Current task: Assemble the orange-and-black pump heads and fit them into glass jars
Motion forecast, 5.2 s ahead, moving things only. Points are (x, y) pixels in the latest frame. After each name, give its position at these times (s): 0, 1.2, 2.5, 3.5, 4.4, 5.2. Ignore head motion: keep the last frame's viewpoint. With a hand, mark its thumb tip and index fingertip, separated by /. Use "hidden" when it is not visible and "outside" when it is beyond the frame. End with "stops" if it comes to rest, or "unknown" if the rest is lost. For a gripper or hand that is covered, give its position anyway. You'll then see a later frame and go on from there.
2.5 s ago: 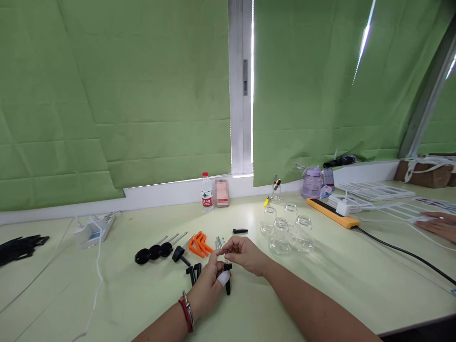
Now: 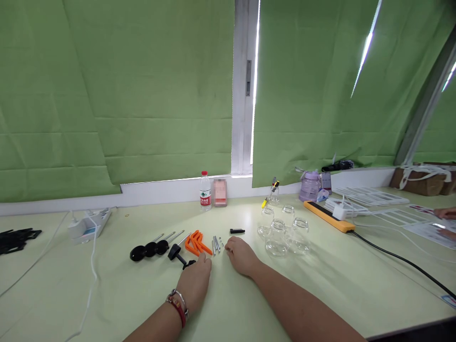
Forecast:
black plastic tube: (237, 231) (232, 246) (217, 272) (219, 273) (221, 275) (222, 276)
small metal valve piece: hidden hidden (230, 241) hidden (234, 260) hidden
left hand: (195, 276)/(207, 273) (214, 272)/(219, 254) (223, 274)/(224, 276) (223, 277)/(223, 279) (225, 280)/(224, 282) (226, 283)/(221, 287)
right hand: (230, 252)/(225, 253) (240, 252)/(234, 246) (237, 242)/(230, 243) (236, 258)/(227, 254) (238, 261)/(232, 258) (237, 261)/(232, 256)

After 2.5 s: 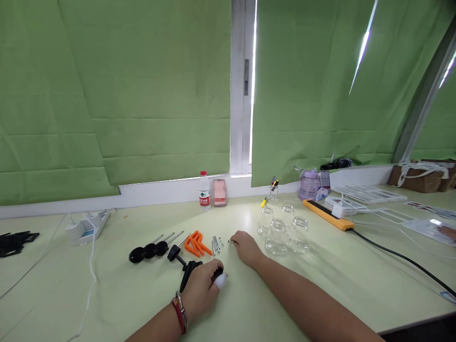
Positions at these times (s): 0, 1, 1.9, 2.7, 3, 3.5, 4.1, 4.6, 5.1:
small metal valve piece: (229, 241) hidden (234, 260) hidden hidden hidden (233, 263) (229, 259) (224, 269)
left hand: (223, 274)/(224, 276) (223, 277)/(224, 279) (225, 280)/(224, 282) stops
right hand: (236, 242)/(230, 242) (236, 258)/(227, 254) (238, 260)/(232, 258) (237, 261)/(232, 255) (240, 256)/(234, 243) (240, 256)/(236, 254) (236, 262)/(233, 264) (231, 261)/(228, 262) (226, 273)/(222, 270)

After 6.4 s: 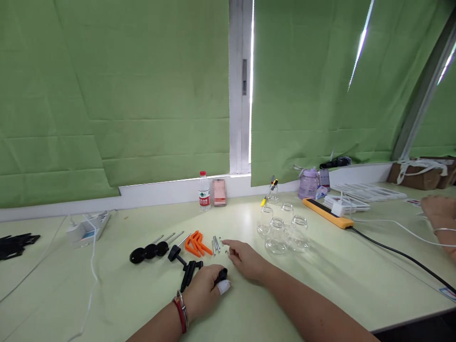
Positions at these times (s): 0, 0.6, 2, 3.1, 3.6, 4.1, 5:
bunch of black plastic tubes: (190, 273) (190, 273) (190, 273) (190, 273) (190, 273) (220, 279) (239, 243)
small metal valve piece: (226, 252) (225, 265) hidden hidden hidden hidden hidden
left hand: (226, 283)/(221, 287) (225, 283)/(222, 285) (221, 278)/(222, 275) (225, 262)/(232, 262) (210, 242)/(214, 240) (207, 244)/(212, 242) (206, 247)/(212, 245)
right hand: (232, 256)/(221, 244) (226, 263)/(222, 255) (226, 270)/(224, 262) (229, 263)/(231, 259) (225, 258)/(223, 256) (215, 296)/(208, 270) (234, 244)/(230, 234)

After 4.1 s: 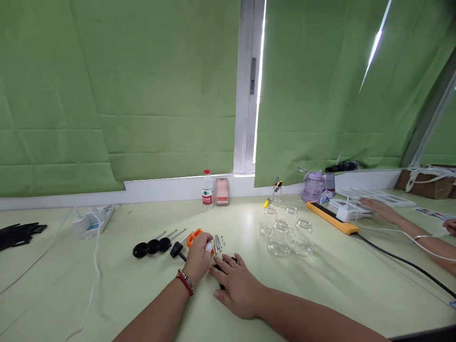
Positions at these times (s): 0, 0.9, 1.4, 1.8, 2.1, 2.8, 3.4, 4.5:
bunch of black plastic tubes: (222, 278) (241, 243) (244, 239) stops
left hand: (210, 242)/(214, 241) (208, 245)/(214, 243) (188, 233)/(189, 231) (182, 235)/(183, 237) (180, 236)/(180, 240) (182, 240)/(181, 238) (182, 241)/(181, 238) (178, 238)/(177, 230)
right hand: (216, 295)/(210, 268) (236, 244)/(232, 233) stops

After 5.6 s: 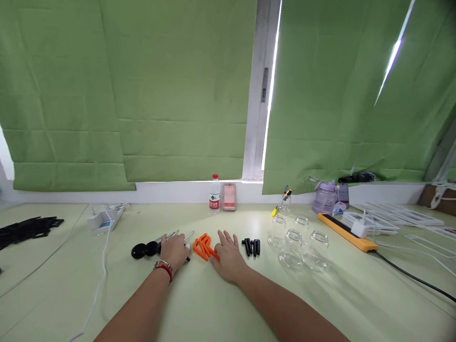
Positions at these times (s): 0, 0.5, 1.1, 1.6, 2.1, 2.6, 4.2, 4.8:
black pump head with metal rod: (187, 256) (189, 246) (197, 245) (210, 251) (218, 255) (223, 257) (203, 246) hidden
orange plastic lever: hidden hidden (229, 229) (235, 249) (235, 252) (234, 253) (214, 240) hidden
thin metal spring: hidden hidden hidden hidden hidden hidden (225, 251) (214, 268)
left hand: (187, 243)/(186, 245) (188, 237)/(191, 231) (204, 245)/(205, 238) (215, 254)/(220, 243) (231, 259)/(228, 249) (226, 238)/(232, 247) (201, 235)/(206, 236) unknown
right hand: (211, 257)/(216, 256) (213, 255)/(215, 257) (237, 235)/(235, 244) (244, 253)/(242, 262) (243, 257)/(238, 265) (239, 257)/(236, 271) (224, 273)/(224, 276) (221, 260)/(214, 260)

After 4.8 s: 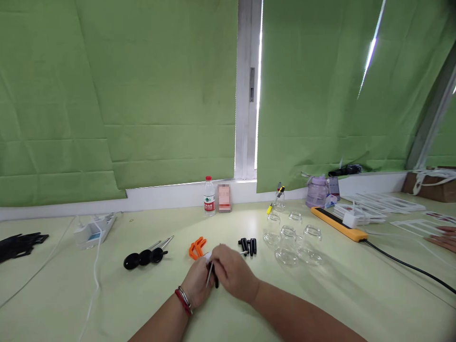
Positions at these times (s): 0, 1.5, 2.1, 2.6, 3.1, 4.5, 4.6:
black pump head with metal rod: hidden (222, 275) (218, 273) (222, 280) (210, 254) (205, 249) (205, 250)
orange plastic lever: hidden (221, 266) (225, 266) (229, 265) (214, 243) (209, 238) (210, 238)
black plastic tube: hidden hidden hidden hidden (242, 241) (221, 260) (221, 259)
thin metal spring: (209, 274) hidden hidden hidden hidden (204, 258) (205, 259)
right hand: (217, 264)/(210, 265) (225, 254)/(219, 256) (218, 281)/(211, 269) (223, 282)/(214, 259) (243, 243)/(246, 247) (224, 266)/(219, 260) (225, 265)/(219, 260)

